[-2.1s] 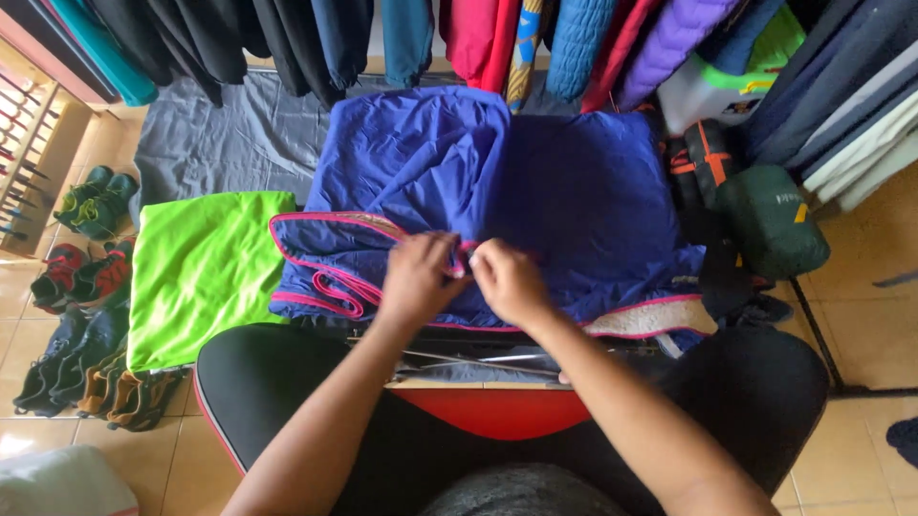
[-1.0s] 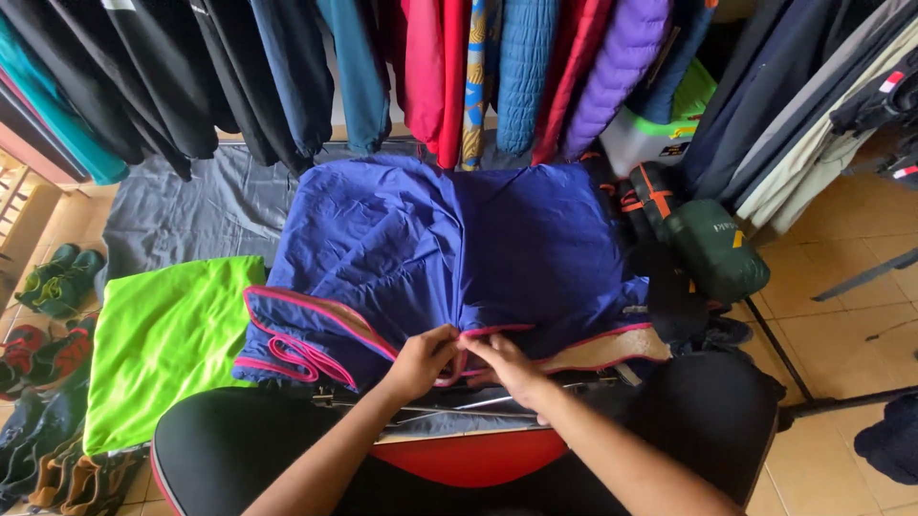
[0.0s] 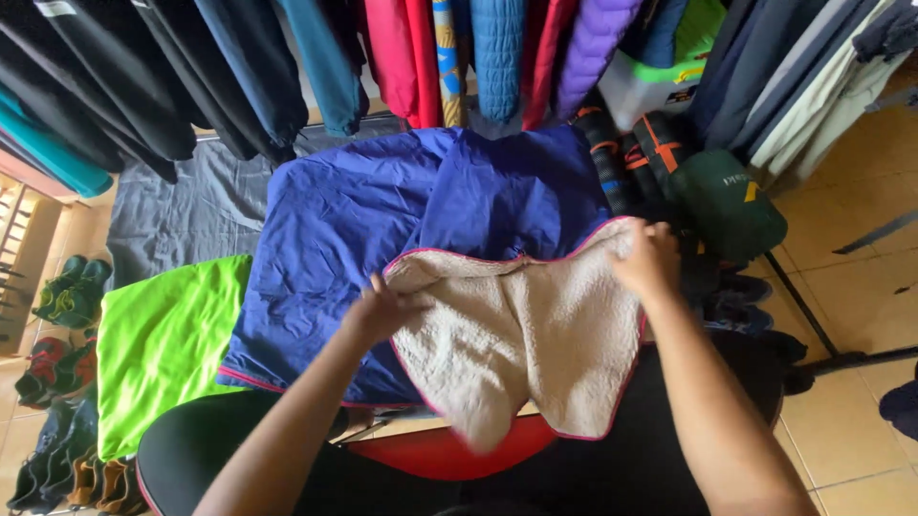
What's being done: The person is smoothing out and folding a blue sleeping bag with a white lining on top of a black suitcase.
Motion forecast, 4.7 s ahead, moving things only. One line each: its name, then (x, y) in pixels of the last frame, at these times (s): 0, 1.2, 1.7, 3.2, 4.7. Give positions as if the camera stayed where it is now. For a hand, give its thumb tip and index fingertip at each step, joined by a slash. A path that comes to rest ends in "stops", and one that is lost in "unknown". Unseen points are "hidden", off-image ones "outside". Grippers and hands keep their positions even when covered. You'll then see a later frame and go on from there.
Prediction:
blue sleeping bag with white fleece lining: (452, 269) (455, 245) (449, 255) (455, 257) (459, 262)
left hand: (410, 316)/(412, 289) (415, 320)/(401, 280) (224, 272)/(214, 251) (342, 294)/(347, 284) (286, 352)/(281, 322)
right hand: (608, 258)/(631, 229) (545, 281)/(536, 245) (668, 243)/(676, 232) (555, 275)/(543, 245) (587, 315)/(586, 311)

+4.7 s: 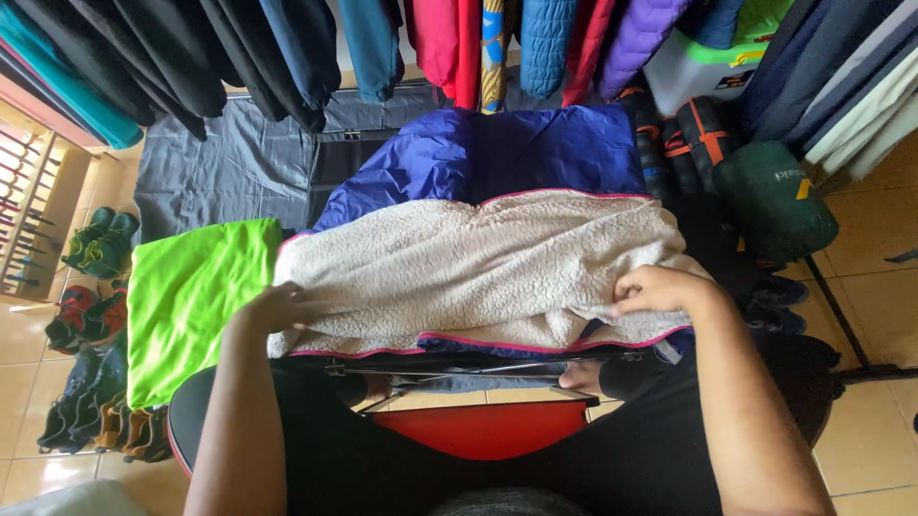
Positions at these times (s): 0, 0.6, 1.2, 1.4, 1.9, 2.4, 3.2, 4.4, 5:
blue sleeping bag with white fleece lining: (491, 241) (488, 241) (480, 240) (477, 239) (481, 239) (490, 237) (521, 233) (536, 226) (547, 209)
left hand: (310, 318)/(306, 288) (382, 302)/(379, 272) (416, 296)/(412, 258) (374, 269)/(382, 253) (418, 306)/(404, 273) (474, 290)/(473, 258) (565, 257)/(564, 237) (570, 256)/(573, 238) (557, 256)/(563, 235)
right hand: (622, 306)/(619, 301) (595, 280)/(603, 271) (570, 270)/(564, 210) (589, 244)/(582, 229) (583, 275)/(578, 265) (509, 295)/(495, 266) (566, 272)/(571, 240) (584, 256)/(585, 243) (584, 257)/(586, 241)

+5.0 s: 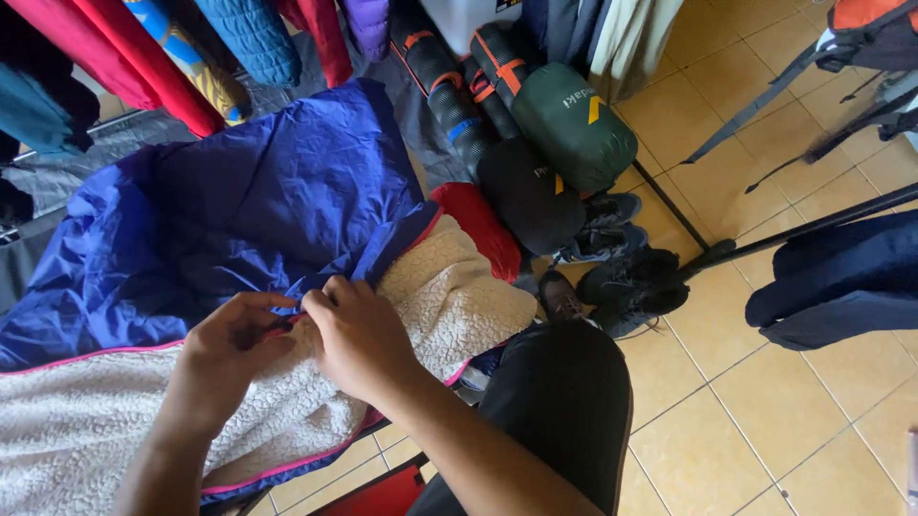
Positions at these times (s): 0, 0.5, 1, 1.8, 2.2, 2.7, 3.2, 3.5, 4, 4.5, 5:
blue sleeping bag with white fleece lining: (244, 294) (232, 295) (221, 310) (191, 351) (165, 374) (172, 373) (200, 359) (110, 411) (177, 344) (187, 336) (187, 330)
left hand: (291, 343)/(292, 310) (269, 340)/(273, 312) (249, 347)/(250, 320) (244, 411)/(237, 406) (211, 483)/(173, 442) outside outside (167, 475)/(36, 384) outside (108, 432)/(99, 384) (68, 481)/(31, 424)
right hand: (324, 333)/(314, 316) (319, 329)/(292, 297) (250, 359)/(278, 320) (267, 390)/(265, 362) (205, 456)/(205, 439) (335, 351)/(307, 315) (379, 295)/(362, 250) (163, 444)/(31, 439) (293, 426)/(290, 346) (314, 308)/(304, 292) (292, 467)/(291, 373)

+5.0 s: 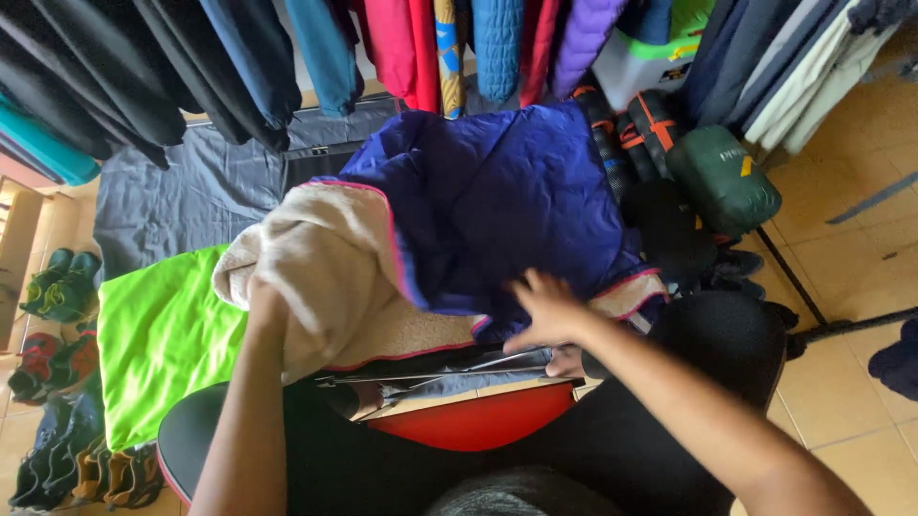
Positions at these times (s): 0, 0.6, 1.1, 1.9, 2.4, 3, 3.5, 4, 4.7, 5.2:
blue sleeping bag with white fleece lining: (445, 236) (445, 249) (443, 246) (465, 249) (439, 244) (456, 288) (446, 225) (449, 233) (454, 247) (446, 239)
left hand: (327, 321)/(317, 276) (385, 327)/(346, 253) (359, 286)/(337, 267) (317, 336)/(285, 263) (340, 302)/(319, 255) (292, 319)/(307, 321) (226, 182)/(193, 154) (328, 272)/(328, 247) (306, 317)/(302, 262) (247, 291)/(227, 287)
right hand: (504, 344)/(509, 284) (531, 287)/(527, 285) (572, 311)/(567, 291) (677, 241)/(672, 238) (556, 218)/(550, 197) (613, 269)/(613, 273) (677, 83)/(671, 82) (565, 232)/(562, 211) (591, 260)/(594, 232) (637, 241)/(639, 199)

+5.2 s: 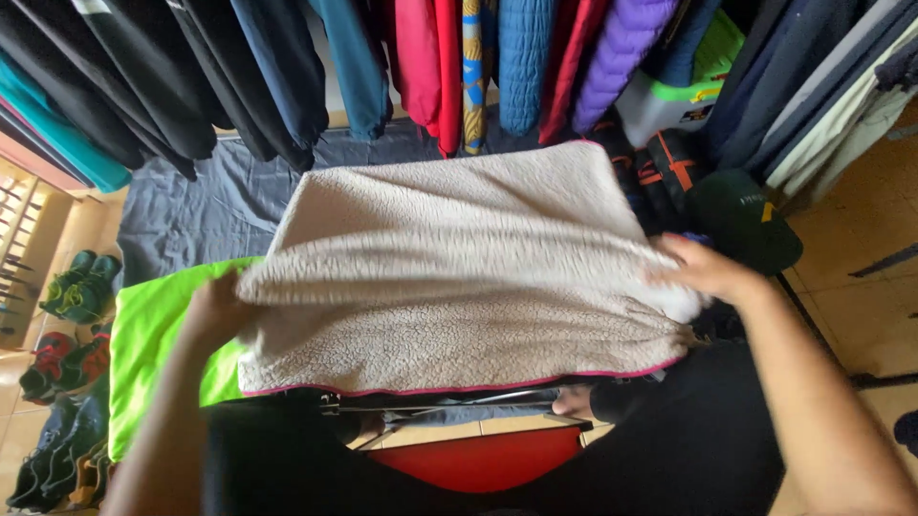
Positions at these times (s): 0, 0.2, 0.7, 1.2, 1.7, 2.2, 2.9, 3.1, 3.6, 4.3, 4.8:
blue sleeping bag with white fleece lining: (462, 269) (467, 296) (460, 290) (456, 300) (464, 312) (467, 277) (468, 261) (470, 237) (467, 243) (464, 236) (469, 220)
left hand: (262, 308)/(243, 303) (262, 391)/(259, 404) (289, 301)/(326, 252) (307, 287)/(298, 287) (217, 365)/(219, 353) (131, 190)/(127, 192) (346, 366)/(363, 316) (296, 289)/(307, 273) (269, 279)/(271, 271) (305, 311)/(305, 308) (322, 297)/(307, 279)
right hand: (654, 284)/(658, 242) (711, 358)/(700, 338) (674, 323)/(672, 287) (647, 309)/(642, 285) (717, 260)/(703, 232) (837, 201)/(841, 155) (615, 372)/(582, 309) (649, 283)/(654, 281) (695, 270)/(688, 260) (611, 311)/(604, 288) (668, 247)/(665, 238)

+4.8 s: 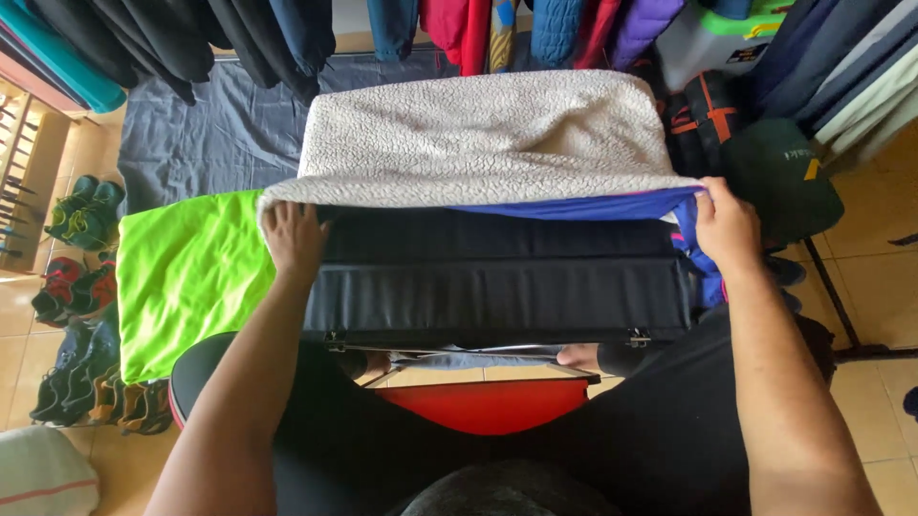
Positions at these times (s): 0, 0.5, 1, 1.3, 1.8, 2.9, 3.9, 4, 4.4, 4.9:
blue sleeping bag with white fleece lining: (485, 152) (483, 144) (487, 151) (483, 151) (489, 131) (492, 154) (472, 121) (476, 126) (479, 144) (491, 170)
left hand: (325, 228)/(309, 208) (281, 162)/(286, 158) (315, 195)/(299, 207) (418, 231)/(408, 185) (383, 145)/(381, 139) (334, 213)/(326, 189) (261, 142)/(251, 138) (278, 172)/(260, 140) (227, 191)/(227, 174) (234, 223)/(220, 219)
right hand: (701, 193)/(699, 182) (717, 203)/(706, 189) (693, 208)/(695, 200) (630, 242)/(621, 210) (726, 206)/(730, 183) (646, 262)/(645, 205) (673, 156)/(671, 135) (694, 166)/(701, 131) (715, 185)/(718, 156) (738, 218)/(720, 204)

